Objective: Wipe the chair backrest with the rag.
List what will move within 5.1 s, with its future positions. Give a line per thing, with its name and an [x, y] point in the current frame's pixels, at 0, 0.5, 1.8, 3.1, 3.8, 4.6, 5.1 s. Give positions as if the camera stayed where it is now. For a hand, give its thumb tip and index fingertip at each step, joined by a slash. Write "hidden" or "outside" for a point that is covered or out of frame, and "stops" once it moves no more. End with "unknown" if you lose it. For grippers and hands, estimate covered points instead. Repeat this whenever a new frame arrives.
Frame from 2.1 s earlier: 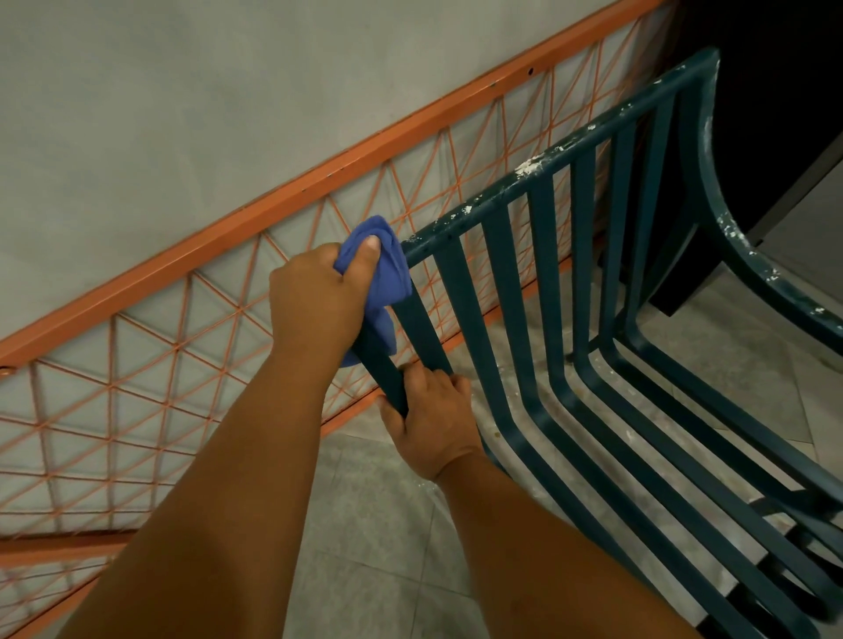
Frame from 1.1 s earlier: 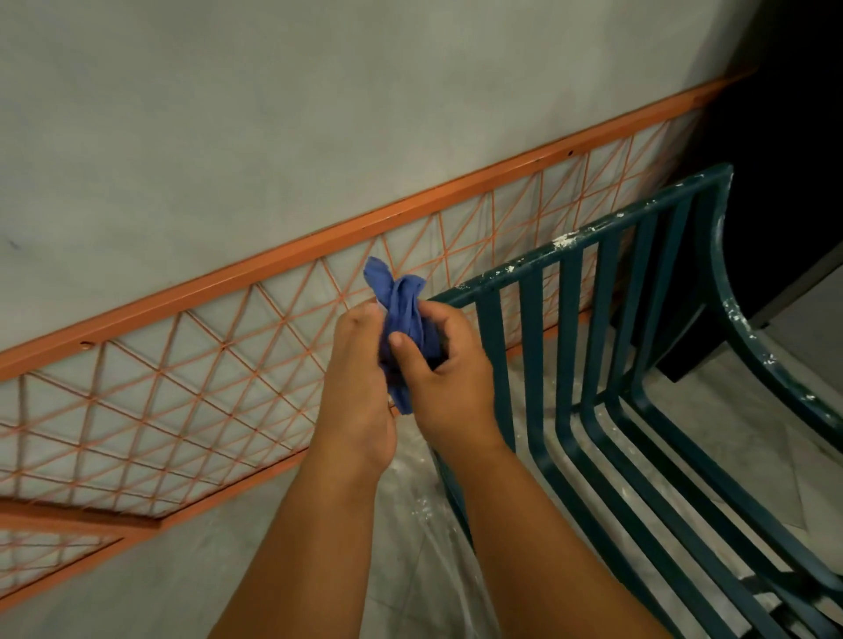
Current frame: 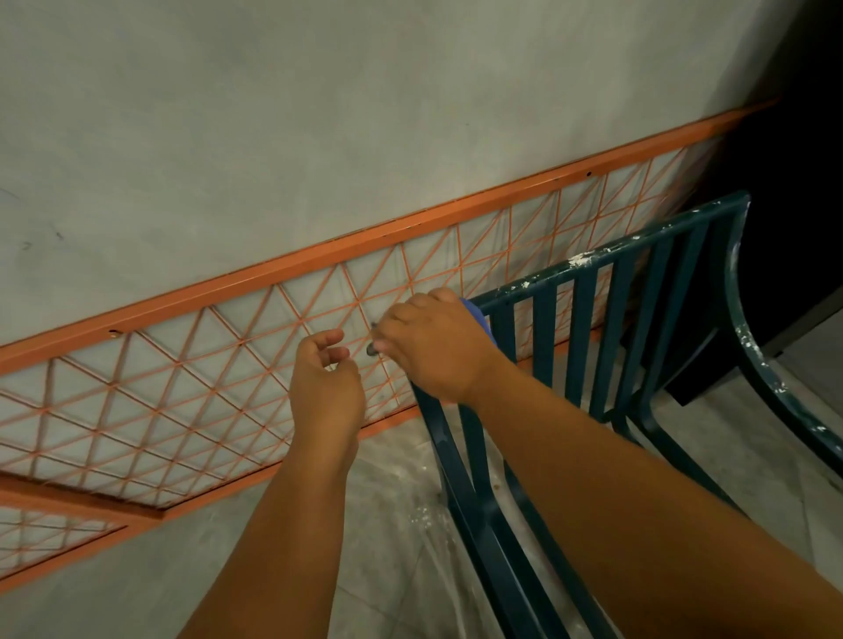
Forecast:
blue rag: [464, 315] [439, 364] [523, 276] [517, 293] [496, 293] [514, 300] [507, 296]
left hand: [342, 360]/[340, 329] [376, 327]/[384, 301] [414, 303]/[402, 248] [420, 263]/[392, 233] [418, 266]/[390, 238] [424, 275]/[402, 243] [427, 279]/[415, 249]
right hand: [384, 343]/[387, 345] [422, 407]/[407, 401] [484, 291]/[474, 289] [474, 304]/[461, 299] [468, 327]/[452, 302] [458, 320]/[443, 285] [460, 318]/[450, 287]

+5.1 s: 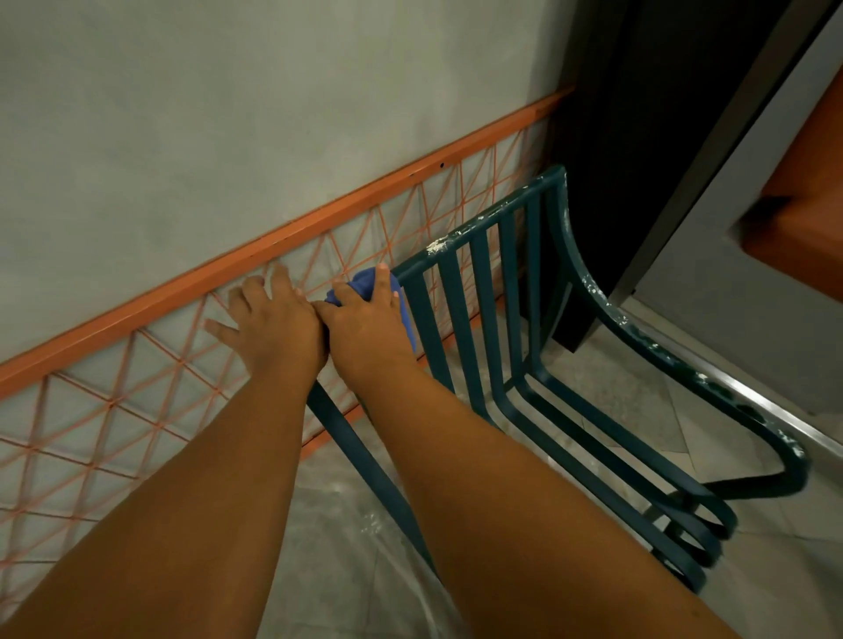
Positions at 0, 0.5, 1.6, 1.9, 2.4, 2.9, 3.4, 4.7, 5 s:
blue rag: [374, 294] [370, 288] [458, 300] [481, 240] [442, 234] [449, 236] [428, 241] [468, 251] [451, 275]
left hand: [292, 293]/[275, 265] [302, 316]/[295, 284] [384, 275]/[383, 271] [376, 282]/[380, 276] [373, 286]/[370, 276] [371, 285]/[371, 277] [373, 282]/[371, 278] [371, 284]/[377, 276] [382, 272]/[378, 274]
right hand: [332, 324]/[318, 296] [338, 335]/[321, 306] [461, 249]/[454, 239] [488, 201]/[480, 190] [425, 249]/[407, 242] [417, 249]/[402, 250] [435, 275]/[401, 255] [464, 237]/[452, 221] [418, 242]/[418, 252]

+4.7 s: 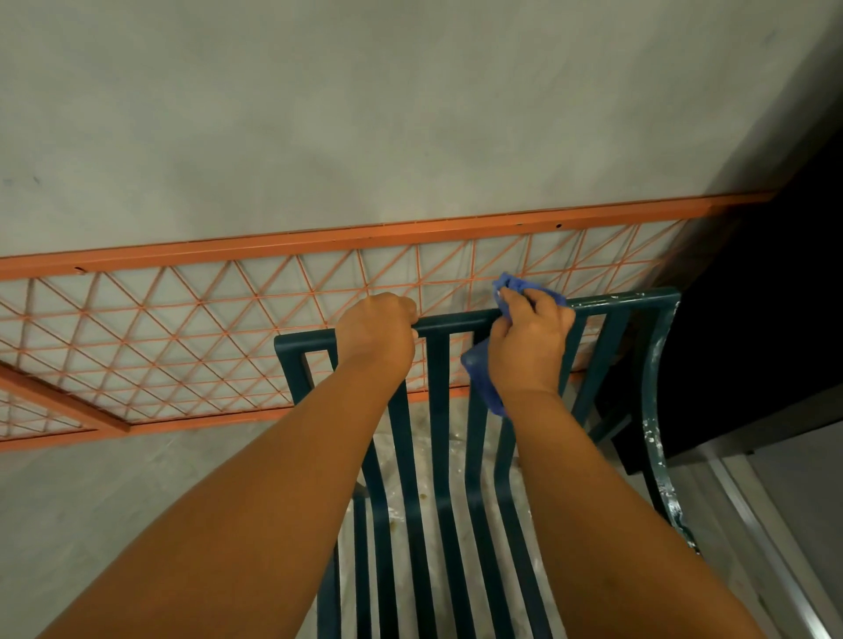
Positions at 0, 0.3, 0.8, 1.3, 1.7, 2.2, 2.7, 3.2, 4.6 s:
blue rag: [506, 336] [480, 349] [476, 344] [489, 303] [512, 305] [477, 309] [545, 381] [557, 295] [558, 303]
left hand: [392, 323]/[405, 316] [406, 318]/[406, 316] [408, 318]/[407, 316] [399, 323]/[409, 318] [400, 322]/[405, 321] [405, 321]/[405, 315] [483, 318]/[491, 306] [478, 311]/[486, 307] [482, 310]/[490, 309]
right hand: [509, 320]/[506, 299] [462, 303]/[461, 310] [457, 304]/[461, 315] [455, 329]/[439, 302] [474, 334]/[462, 293] [464, 359]/[446, 316] [580, 359]/[574, 343] [545, 316]/[541, 290] [554, 328]/[547, 285]

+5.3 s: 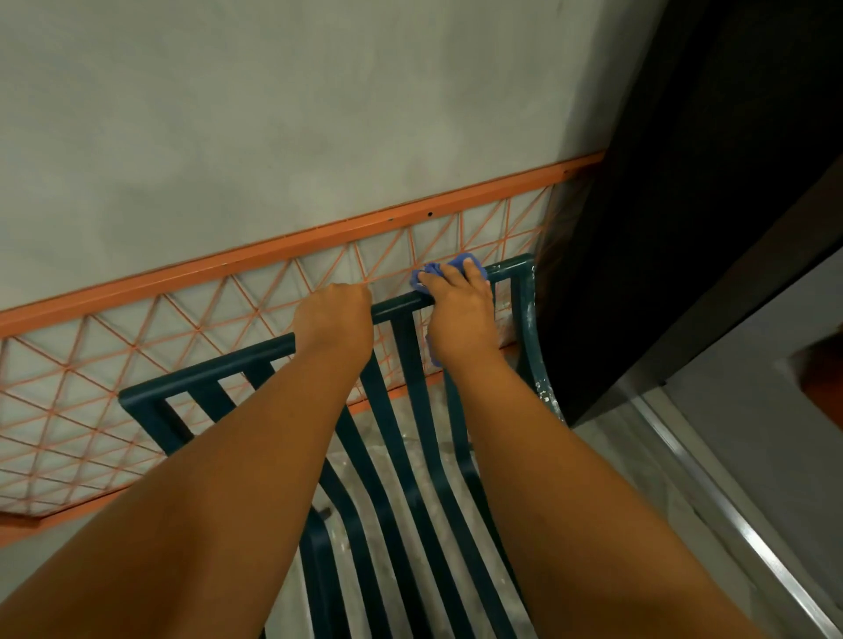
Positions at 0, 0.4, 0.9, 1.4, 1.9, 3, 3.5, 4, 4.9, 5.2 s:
blue rag: [448, 278] [439, 300] [419, 351] [458, 303] [442, 324] [411, 311] [505, 340] [481, 271] [516, 257] [489, 276]
left hand: [342, 317]/[353, 312] [343, 316]/[353, 310] [342, 316]/[353, 309] [345, 316]/[353, 305] [343, 317]/[352, 306] [347, 312]/[354, 302] [442, 341]/[452, 266] [430, 334]/[449, 268] stops
right hand: [435, 323]/[424, 269] [430, 337]/[427, 301] [446, 324]/[453, 306] [413, 301]/[408, 280] [416, 279]/[423, 291] [415, 345]/[399, 313] [536, 306]/[543, 297] [484, 306]/[475, 250] [511, 285]/[501, 242] [492, 269]/[490, 261]

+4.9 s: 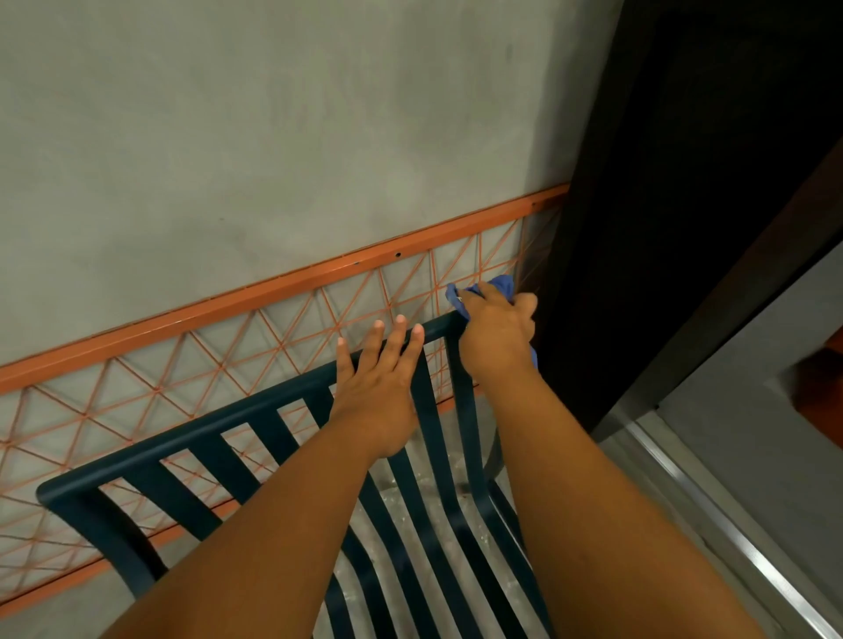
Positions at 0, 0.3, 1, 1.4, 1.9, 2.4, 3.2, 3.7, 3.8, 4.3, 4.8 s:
blue rag: [485, 298] [459, 319] [443, 423] [507, 280] [509, 337] [513, 337] [500, 323] [501, 345] [488, 382] [488, 373] [507, 358]
left hand: [403, 389]/[414, 316] [403, 391]/[413, 317] [400, 393]/[415, 314] [436, 357]/[457, 294] stops
right hand: [482, 328]/[468, 283] [461, 313]/[459, 303] [458, 405]/[469, 357] [506, 322]/[495, 264] [503, 293]/[484, 292] [504, 302]/[481, 303] [470, 372]/[499, 306] [490, 371]/[514, 318] [507, 339]/[495, 317] [502, 352]/[503, 304] [484, 374]/[485, 338]

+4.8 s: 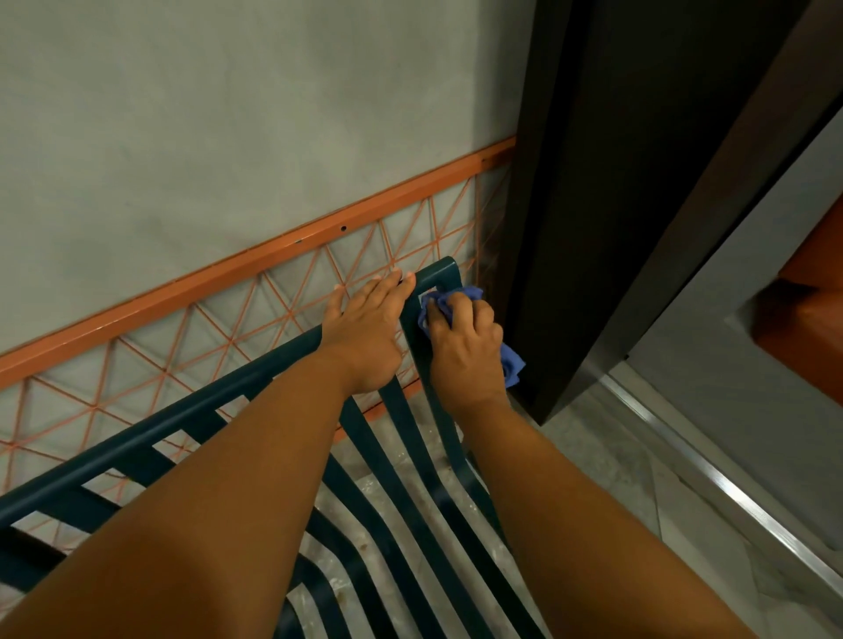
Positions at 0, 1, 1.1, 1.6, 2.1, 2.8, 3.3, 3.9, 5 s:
blue rag: [466, 324] [461, 311] [460, 329] [476, 333] [474, 330] [484, 388] [467, 368] [493, 369] [489, 377]
left hand: [391, 337]/[407, 262] [389, 338]/[406, 262] [389, 335]/[407, 262] [388, 340]/[407, 261] [385, 341]/[407, 262] [387, 342]/[407, 261] [387, 344]/[407, 264] [425, 359]/[467, 306] [420, 363]/[468, 311]
right hand: [444, 344]/[441, 307] [427, 363]/[467, 295] [429, 376]/[464, 312] [447, 370]/[488, 318] [436, 376]/[480, 317] [471, 324]/[472, 328] [449, 413]/[466, 355] [474, 420]/[491, 349] [487, 420]/[507, 360]

